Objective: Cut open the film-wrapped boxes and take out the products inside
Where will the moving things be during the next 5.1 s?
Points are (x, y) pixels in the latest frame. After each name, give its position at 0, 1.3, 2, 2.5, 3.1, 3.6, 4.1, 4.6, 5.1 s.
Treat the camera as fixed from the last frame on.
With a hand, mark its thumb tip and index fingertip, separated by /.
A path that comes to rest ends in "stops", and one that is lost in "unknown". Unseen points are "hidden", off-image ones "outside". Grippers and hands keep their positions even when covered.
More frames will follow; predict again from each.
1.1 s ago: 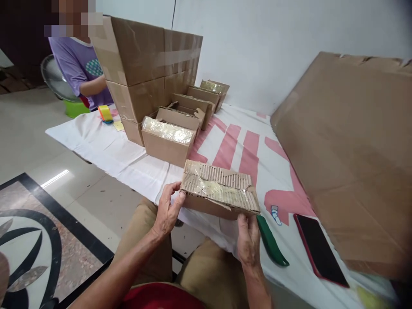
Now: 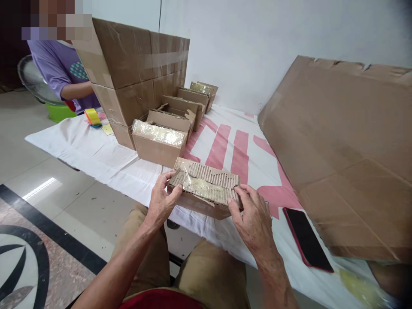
cardboard box with torn corrugated flaps: (205, 189) (204, 194) (201, 191) (191, 191) (197, 192) (205, 191) stops
left hand: (180, 184)/(176, 174) (176, 186)/(172, 188) (181, 183)/(178, 183) (175, 182)/(177, 179) (170, 187)/(174, 186) (162, 195)/(171, 195) (171, 183)/(173, 182) (168, 183)/(176, 184) (171, 191)/(176, 186)
right hand: (231, 197)/(231, 190) (237, 209)/(229, 214) (219, 202)/(223, 183) (190, 178)/(184, 179) (210, 187)/(204, 180) (225, 182)/(217, 170) (227, 165)/(225, 157) (212, 194)/(202, 179) (210, 188)/(201, 179)

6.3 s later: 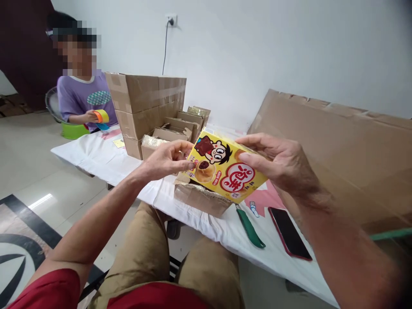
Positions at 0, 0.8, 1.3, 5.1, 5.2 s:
yellow snack box: (225, 168) (241, 90) (175, 97) hidden (168, 156)
left hand: (200, 165)/(198, 152) (192, 108)/(184, 94) (134, 115)/(133, 98) unknown
right hand: (240, 153)/(237, 142) (288, 99)/(292, 84) (210, 122)/(217, 90) (157, 197)/(153, 191) (157, 205)/(153, 195)

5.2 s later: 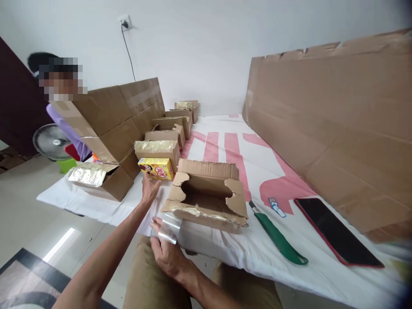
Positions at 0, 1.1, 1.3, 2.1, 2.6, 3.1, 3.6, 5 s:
cardboard box with torn corrugated flaps: (206, 200) (151, 181) (149, 177) (147, 177) (144, 174) stops
cardboard box with yellowish tape: (103, 180) (103, 180) (103, 180) (103, 180) (103, 180) (103, 180) (101, 175) (218, 206)
left hand: (161, 179)/(152, 168) (130, 197)/(132, 197) (127, 189)/(129, 192) (134, 186)/(133, 185) (130, 210)/(124, 199) (94, 210)/(90, 202) (70, 178)/(75, 179) (167, 210)/(175, 203)
right hand: (152, 237)/(145, 225) (175, 198)/(177, 182) (171, 194)/(174, 180) (172, 196)/(173, 187) (164, 210)/(162, 211) (136, 209)/(136, 194) (109, 201)/(116, 183) (239, 242)/(246, 226)

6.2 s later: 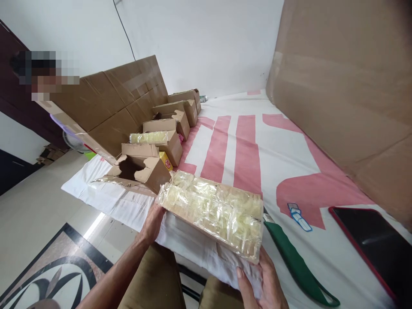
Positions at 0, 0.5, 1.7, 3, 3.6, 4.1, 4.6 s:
cardboard box with yellowish tape: (211, 213) (207, 221) (200, 224) (197, 226) (201, 224) stops
green utility knife: (296, 262) (296, 262) (297, 263) (187, 200) (206, 202) (243, 209) (363, 226)
left hand: (164, 199)/(174, 194) (159, 229)/(167, 218) (159, 207)/(162, 206) (160, 208)/(163, 209) stops
right hand: (242, 267)/(250, 241) (242, 270)/(247, 249) (291, 264)/(294, 250) (182, 199)/(195, 210) (202, 203)/(229, 212) (234, 212)/(274, 227) (367, 233)/(357, 238)

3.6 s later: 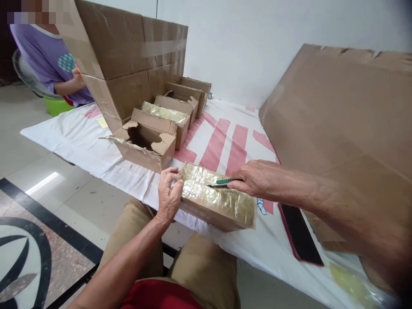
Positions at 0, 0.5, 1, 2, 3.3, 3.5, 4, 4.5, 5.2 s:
cardboard box with yellowish tape: (216, 197) (215, 198) (215, 198) (214, 206) (217, 188) (220, 188) (218, 188) (213, 186) (213, 191)
green utility knife: (227, 182) (254, 191) (314, 209) (262, 235) stops
red and clear rice cracker bag: hidden hidden hidden (225, 185) (225, 185) (225, 185) (225, 185) (225, 185) (214, 180)
left hand: (179, 179)/(180, 183) (180, 180)/(181, 183) (181, 179)/(181, 182) (174, 207)/(171, 209) (168, 185)/(177, 184) (193, 183)/(204, 184) (200, 186)/(200, 181) (195, 186)/(186, 163) (195, 188)/(186, 164)
right hand: (223, 182)/(242, 192) (247, 192)/(271, 205) (316, 212)/(305, 216) (247, 199)/(235, 185) (243, 176)/(233, 175) (232, 191)/(223, 185) (233, 193)/(228, 180) (229, 191)/(224, 173) (235, 176)/(227, 175)

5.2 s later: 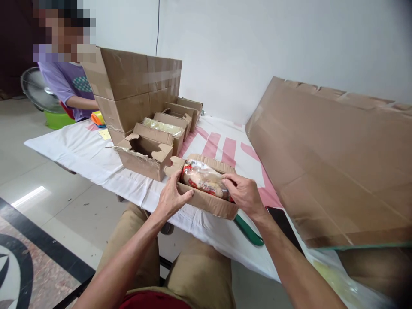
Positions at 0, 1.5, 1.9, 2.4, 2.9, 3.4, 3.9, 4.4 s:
red and clear rice cracker bag: (205, 179) (218, 215) hidden hidden hidden (133, 211) (122, 183) (133, 169)
left hand: (190, 191)/(182, 171) (171, 188)/(170, 163) (198, 135)/(190, 100) (198, 142)/(179, 95) (175, 110)/(170, 115) (113, 195)/(114, 186) (103, 182)/(103, 181) (135, 188)/(122, 172)
right hand: (223, 179)/(217, 179) (231, 212)/(237, 183) (274, 160)/(290, 142) (301, 171)/(305, 135) (275, 157)/(285, 129) (187, 214)/(199, 195) (146, 196)/(152, 185) (156, 189)/(159, 178)

